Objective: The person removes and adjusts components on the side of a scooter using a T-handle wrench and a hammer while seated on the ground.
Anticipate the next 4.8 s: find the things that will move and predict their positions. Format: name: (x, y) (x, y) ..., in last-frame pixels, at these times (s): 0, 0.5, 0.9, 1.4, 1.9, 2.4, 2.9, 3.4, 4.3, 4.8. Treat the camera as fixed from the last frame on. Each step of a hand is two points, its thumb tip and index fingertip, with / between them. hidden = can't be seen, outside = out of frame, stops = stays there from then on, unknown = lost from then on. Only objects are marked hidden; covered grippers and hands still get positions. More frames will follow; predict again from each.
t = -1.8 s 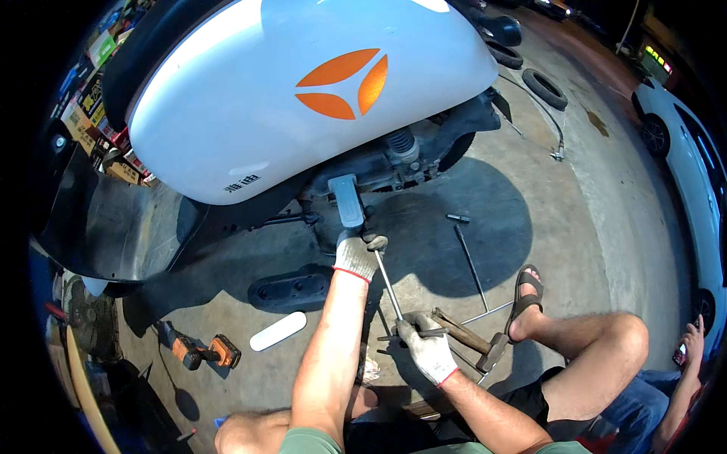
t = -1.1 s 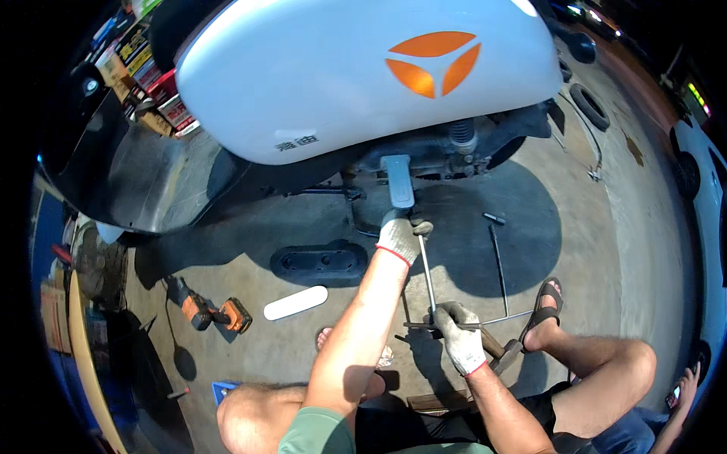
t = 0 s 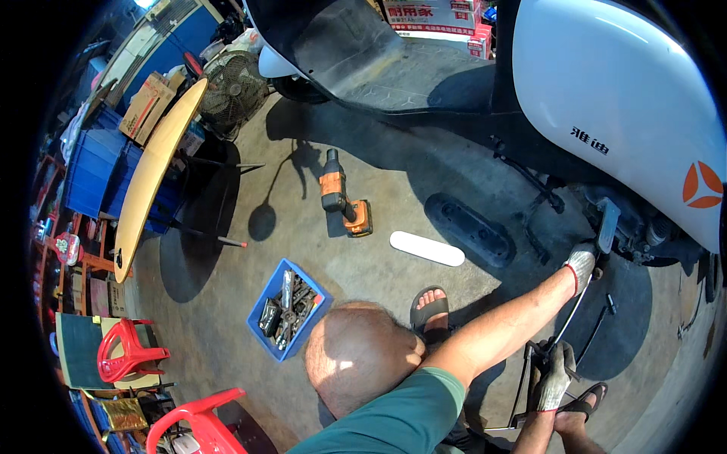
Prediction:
thick steel T-handle socket wrench: (571, 310) (579, 303) (608, 306) (618, 314) (604, 305) (621, 328) (618, 309) (614, 313) (591, 297) (595, 285)
left hand: (599, 240)/(603, 249) (590, 250)/(593, 261) (577, 269)/(580, 277) (561, 283)/(552, 274) (510, 345)/(505, 334) (516, 349)/(508, 338) (526, 348)/(516, 339) (533, 352)/(513, 344) (548, 296)/(540, 290) (565, 293)/(558, 292)
right hand: (562, 343)/(553, 343) (565, 346)/(560, 342) (563, 346)/(557, 338) (551, 334)/(551, 323) (557, 342)/(567, 332) (586, 365)/(584, 358) (557, 338)/(568, 328) (554, 327)/(553, 327) (532, 328)/(534, 332) (540, 318)/(541, 320)

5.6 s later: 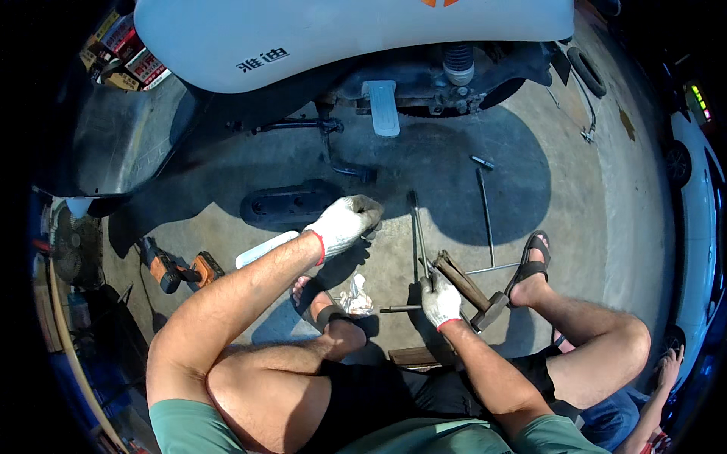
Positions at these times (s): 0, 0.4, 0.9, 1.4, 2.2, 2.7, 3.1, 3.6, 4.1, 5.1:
thick steel T-handle socket wrench: (421, 247) (390, 297) stops
thin steel T-handle socket wrench: (487, 219) (484, 211) (483, 208) (380, 190) stops
left hand: (380, 213)/(381, 212) (381, 217)/(382, 220) (382, 221)/(383, 225) (388, 215)/(380, 194) (381, 217)/(387, 214) (358, 221)/(390, 236) (379, 238)/(386, 221) (412, 292)/(414, 273) (472, 292)/(465, 274) (377, 279)/(376, 269)
right hand: (424, 278)/(431, 280) (480, 254)/(491, 249) (476, 247)/(480, 248) (381, 266)/(389, 258) (386, 253)/(396, 245) (383, 243)/(388, 241) (386, 240)/(382, 236) (394, 236)/(384, 247) (394, 256)/(390, 262) (395, 240)/(401, 242)

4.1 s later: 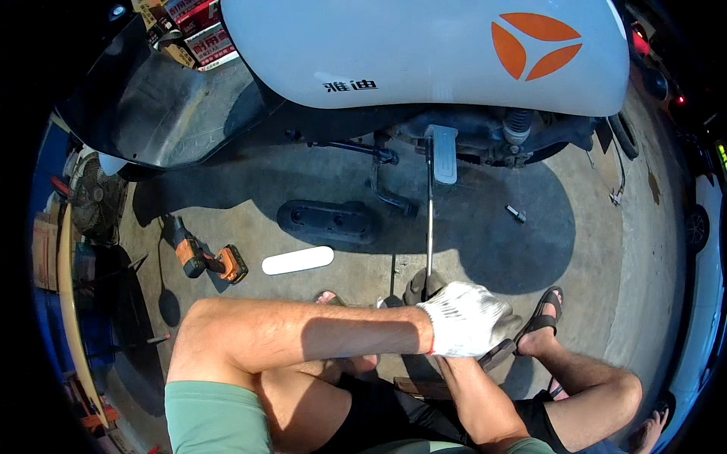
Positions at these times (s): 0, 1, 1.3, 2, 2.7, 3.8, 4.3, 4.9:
thin steel T-handle socket wrench: (431, 225) (434, 227) (430, 225) (432, 225) (438, 228) (435, 225) (423, 230) (410, 228)
left hand: (496, 335)/(492, 318) (411, 309)/(411, 299) (428, 311)/(436, 298) (479, 333)/(484, 310) (425, 282)/(427, 273) (442, 249)/(444, 256) (402, 266)/(431, 278) (406, 280)/(418, 276)
right hand: (429, 291)/(423, 295) (432, 276)/(436, 278) (427, 271)/(420, 272) (433, 282)/(430, 293) (438, 272)/(440, 276) (427, 296)/(430, 294) (416, 302)/(415, 301) (409, 307)/(415, 310)

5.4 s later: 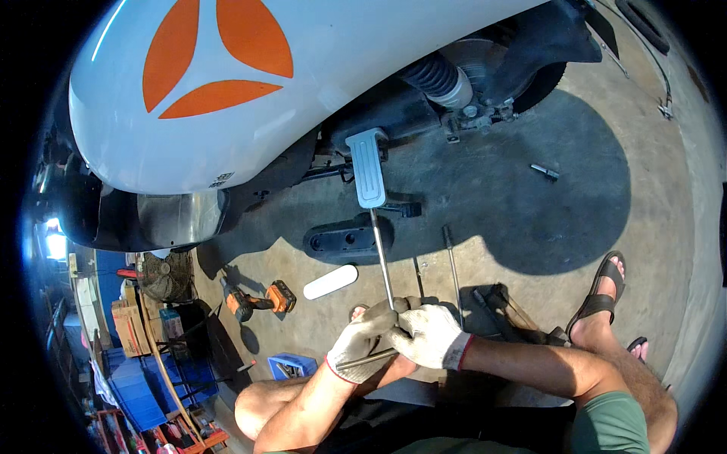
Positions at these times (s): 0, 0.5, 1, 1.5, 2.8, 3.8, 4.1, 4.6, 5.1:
thick steel T-handle socket wrench: (454, 277) (454, 277) (454, 277) (454, 277) (454, 277) (454, 278) (445, 265) (441, 239) (421, 245)
thin steel T-handle socket wrench: (381, 252) (383, 254) (382, 258) (383, 257) (384, 257) (533, 230) (544, 230) stops
left hand: (380, 313)/(403, 304) (387, 320)/(406, 306) (397, 324)/(410, 306) (389, 317)/(405, 304) (394, 319)/(408, 303) (462, 288)/(455, 282) (454, 274)/(449, 271) (449, 231)/(450, 231) (425, 220)/(427, 223)
right hand: (389, 335)/(403, 335) (389, 333)/(404, 331) (390, 334)/(401, 329) (389, 335)/(401, 330) (390, 334)/(402, 329) (522, 283)/(528, 278) (457, 323)/(468, 317) (445, 309)/(460, 301) (433, 304)/(446, 296)

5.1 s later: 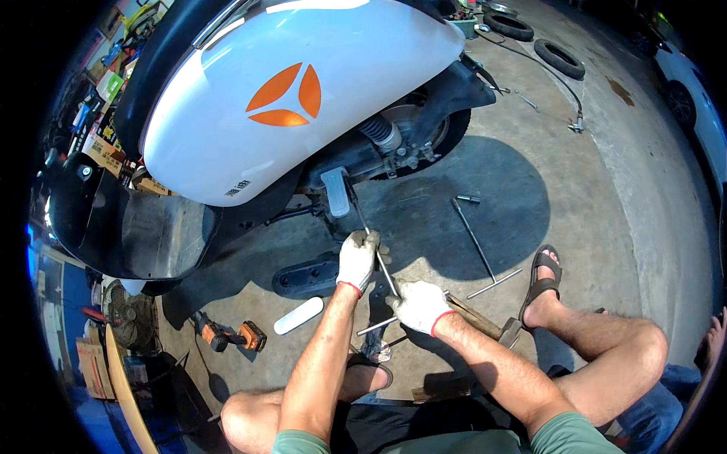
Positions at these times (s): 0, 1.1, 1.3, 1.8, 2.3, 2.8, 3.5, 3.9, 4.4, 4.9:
left hand: (376, 234)/(378, 238) (347, 282)/(369, 261) (359, 288)/(371, 262) (372, 288)/(370, 263) (367, 290)/(374, 265) (370, 292)/(376, 263) (369, 292)/(380, 268) (350, 294)/(375, 270) stops
right hand: (390, 298)/(401, 295) (383, 299)/(394, 303) (383, 300)/(394, 303) (381, 303)/(382, 312) (385, 307)/(390, 306) (388, 304)/(394, 304) (394, 303)/(401, 303) (386, 306)/(396, 305) (383, 295)/(393, 295) (382, 296)/(392, 295)

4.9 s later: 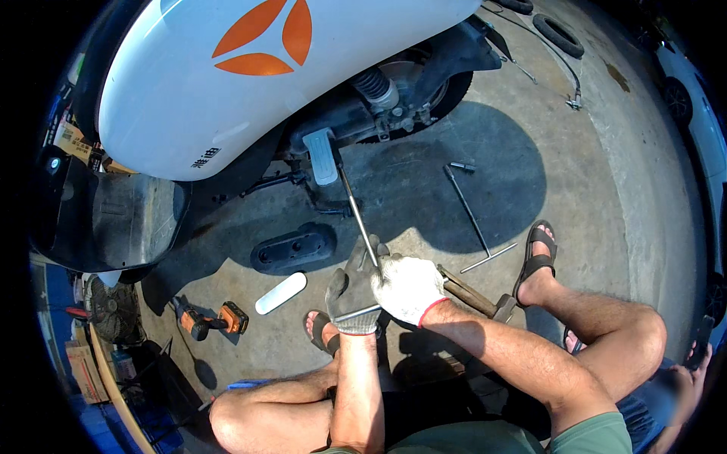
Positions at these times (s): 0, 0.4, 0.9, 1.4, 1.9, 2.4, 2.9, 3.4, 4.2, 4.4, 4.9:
thick steel T-handle socket wrench: (360, 221) (360, 221) (360, 220) (359, 222) (362, 223) (362, 226) (372, 234) (416, 299) stops
black oblong plastic cover: (293, 249) (293, 249) (293, 249) (293, 249) (293, 249) (293, 249) (293, 249) (293, 249) (301, 249) (297, 241) (365, 247)
left hand: (335, 272)/(366, 240) (336, 271)/(365, 239) (340, 272)/(367, 240) (343, 272)/(365, 240) (346, 272)/(366, 239) (350, 271)/(368, 237) (354, 260)/(360, 247) (331, 268)/(335, 269) (278, 267)/(273, 236) (276, 272)/(263, 241) (335, 284)/(319, 256)
right hand: (376, 275)/(386, 273) (376, 276)/(386, 274) (378, 274)/(385, 272) (378, 272)/(384, 274) (378, 270)/(384, 272) (381, 267)/(385, 267) (390, 275)/(396, 270) (442, 328)/(448, 322) (374, 259)/(377, 257) (378, 258)/(380, 255) (417, 241)/(418, 236)

